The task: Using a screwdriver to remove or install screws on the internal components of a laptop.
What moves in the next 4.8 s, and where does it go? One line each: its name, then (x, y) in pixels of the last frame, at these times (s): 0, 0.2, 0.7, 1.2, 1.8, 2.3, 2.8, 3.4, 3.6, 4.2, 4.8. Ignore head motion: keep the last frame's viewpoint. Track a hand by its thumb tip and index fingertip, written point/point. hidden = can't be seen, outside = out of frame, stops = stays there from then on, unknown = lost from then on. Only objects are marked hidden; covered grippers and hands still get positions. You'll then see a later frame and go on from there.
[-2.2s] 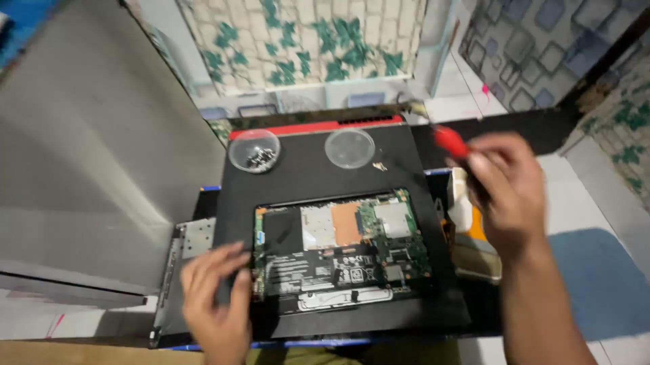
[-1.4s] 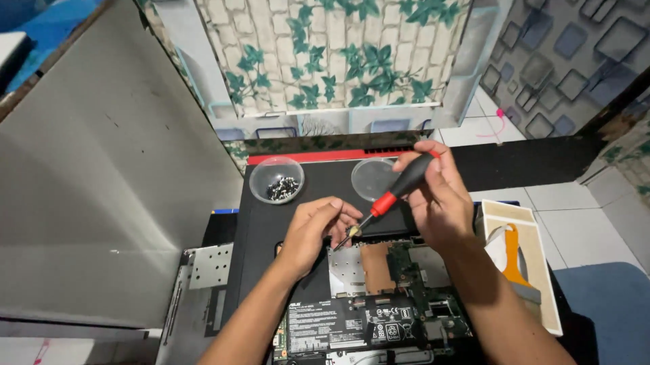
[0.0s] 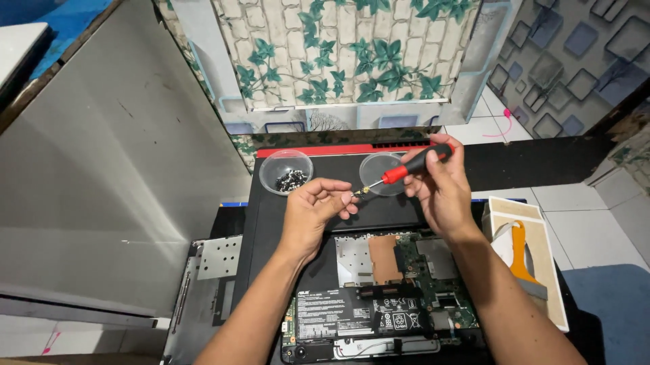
red and black screwdriver: (396, 174) (397, 175) (399, 175) (398, 175) (400, 180) (396, 184) (392, 186) (384, 189) (382, 190) (387, 187) (412, 167)
left hand: (350, 195)/(350, 185) (349, 194)/(349, 184) (355, 201)/(354, 187) (353, 197)/(351, 186) (353, 200)/(351, 186) (351, 198)/(353, 197) (356, 199)/(353, 201) (349, 203)/(346, 204) (348, 203)/(344, 204) (344, 200)/(345, 202) (325, 187)/(322, 182)
right hand: (434, 154)/(436, 139) (435, 159)/(442, 142) (434, 157)/(442, 143) (433, 153)/(441, 150) (428, 151)/(440, 158) (417, 157)/(440, 158) (412, 160)/(437, 160) (399, 170)/(427, 164) (395, 170)/(424, 166) (406, 165)/(431, 161) (457, 151)/(464, 146)

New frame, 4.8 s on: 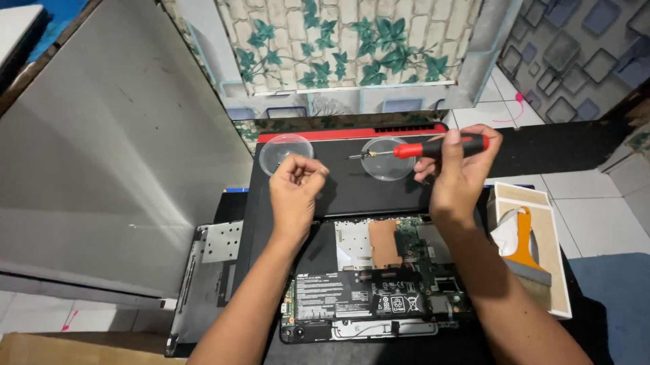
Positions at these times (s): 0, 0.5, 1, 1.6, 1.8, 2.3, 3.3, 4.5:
left hand: (323, 171)/(320, 165) (336, 171)/(335, 162) (336, 171)/(336, 161) (336, 170)/(336, 162) (338, 168)/(337, 162) (336, 167)/(333, 161) (335, 166)/(334, 164) (344, 174)/(341, 170)
right hand: (459, 133)/(467, 128) (459, 134)/(464, 130) (457, 136)/(464, 132) (452, 133)/(460, 133) (449, 134)/(457, 133) (449, 132)/(456, 131) (443, 136)/(451, 132) (444, 135)/(452, 129)

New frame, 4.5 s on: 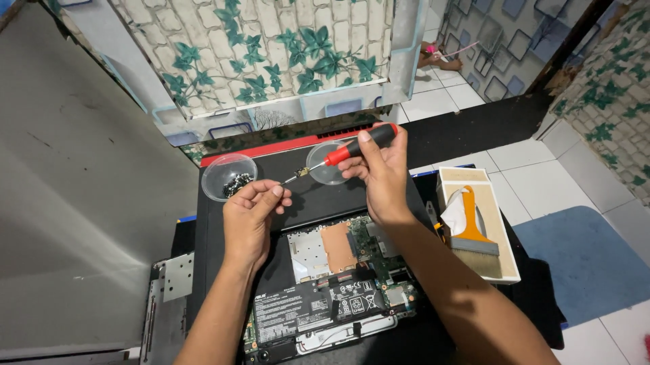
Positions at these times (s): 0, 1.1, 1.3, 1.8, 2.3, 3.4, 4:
red and black screwdriver: (339, 155) (342, 157) (344, 156) (343, 158) (342, 159) (311, 184) (283, 195)
left hand: (281, 188)/(279, 184) (289, 198)/(286, 190) (291, 198)/(287, 190) (291, 197)/(287, 191) (288, 204)/(284, 190) (271, 247)/(269, 233) (269, 249)/(269, 233)
right hand: (368, 135)/(377, 128) (367, 133)/(377, 129) (366, 132)/(377, 129) (365, 133)/(377, 130) (365, 134)/(376, 130) (320, 155)/(332, 136) (284, 169)/(295, 143)

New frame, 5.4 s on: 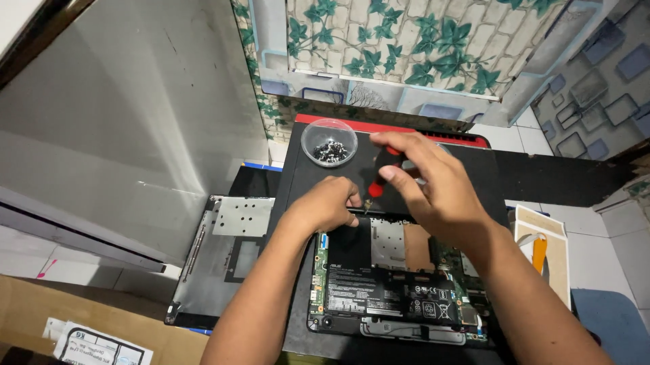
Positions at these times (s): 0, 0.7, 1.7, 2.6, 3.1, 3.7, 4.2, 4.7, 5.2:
red and black screwdriver: (377, 189) (376, 193) (379, 193) (385, 197) (379, 197) (377, 196) (379, 192) (431, 188) (459, 191)
left hand: (354, 223)/(355, 207) (355, 225)/(355, 213) (356, 225)/(353, 214) (356, 226)/(354, 211) (356, 226)/(356, 210) (355, 226)/(352, 212) (356, 225)/(348, 208) (354, 222)/(357, 207) (393, 200)/(410, 193)
right hand: (384, 167)/(374, 138) (373, 179)/(375, 161) (377, 176)/(382, 160) (371, 175)/(404, 177) (370, 166)/(400, 181) (385, 183)/(369, 170) (365, 190)/(378, 183) (464, 171)/(481, 149) (512, 189)/(521, 163)

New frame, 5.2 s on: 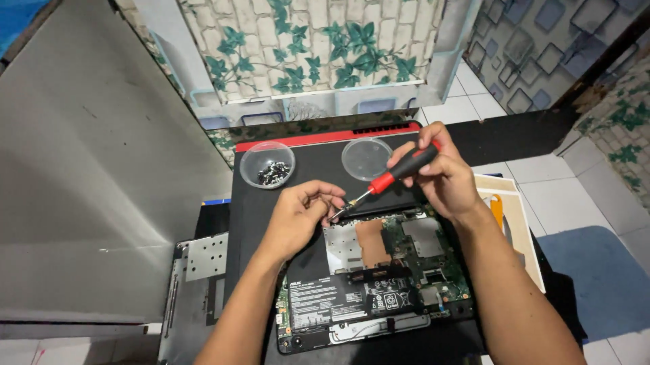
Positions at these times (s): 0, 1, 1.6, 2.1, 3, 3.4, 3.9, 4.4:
red and black screwdriver: (383, 182) (386, 180) (386, 181) (375, 178) (372, 174) (371, 175) (369, 177) (365, 179)
left hand: (327, 206)/(342, 195) (341, 208)/(340, 192) (341, 208)/(342, 194) (330, 202)/(326, 185) (325, 198)/(329, 188) (336, 195)/(336, 195) stops
right hand: (426, 168)/(428, 143) (420, 152)/(412, 144) (424, 164)/(417, 148) (413, 147)/(402, 150) (408, 149)/(409, 142) (404, 147)/(405, 143) (401, 149)/(402, 144) (397, 150)/(398, 146)

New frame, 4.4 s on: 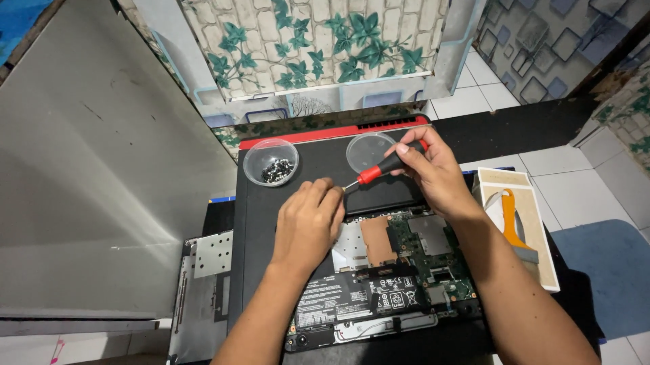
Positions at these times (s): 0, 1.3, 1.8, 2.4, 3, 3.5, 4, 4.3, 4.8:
red and black screwdriver: (370, 175) (373, 175) (374, 175) (370, 176) (377, 171) (398, 152) (395, 155) (395, 156) (389, 157)
left hand: (340, 197)/(340, 193) (337, 189)/(341, 192) (344, 195)/(344, 196) (336, 193)/(340, 193) (326, 186)/(331, 193) (322, 178)/(323, 179) (321, 177)/(322, 177) (322, 178)/(323, 178) (312, 177)/(312, 174)
right hand: (402, 145)/(403, 141) (403, 144)/(403, 141) (404, 143)/(404, 140) (399, 145)/(401, 142) (408, 139)/(410, 133) (448, 123)/(443, 119) (448, 126)/(444, 121) (448, 127)/(443, 121) (433, 135)/(435, 127)

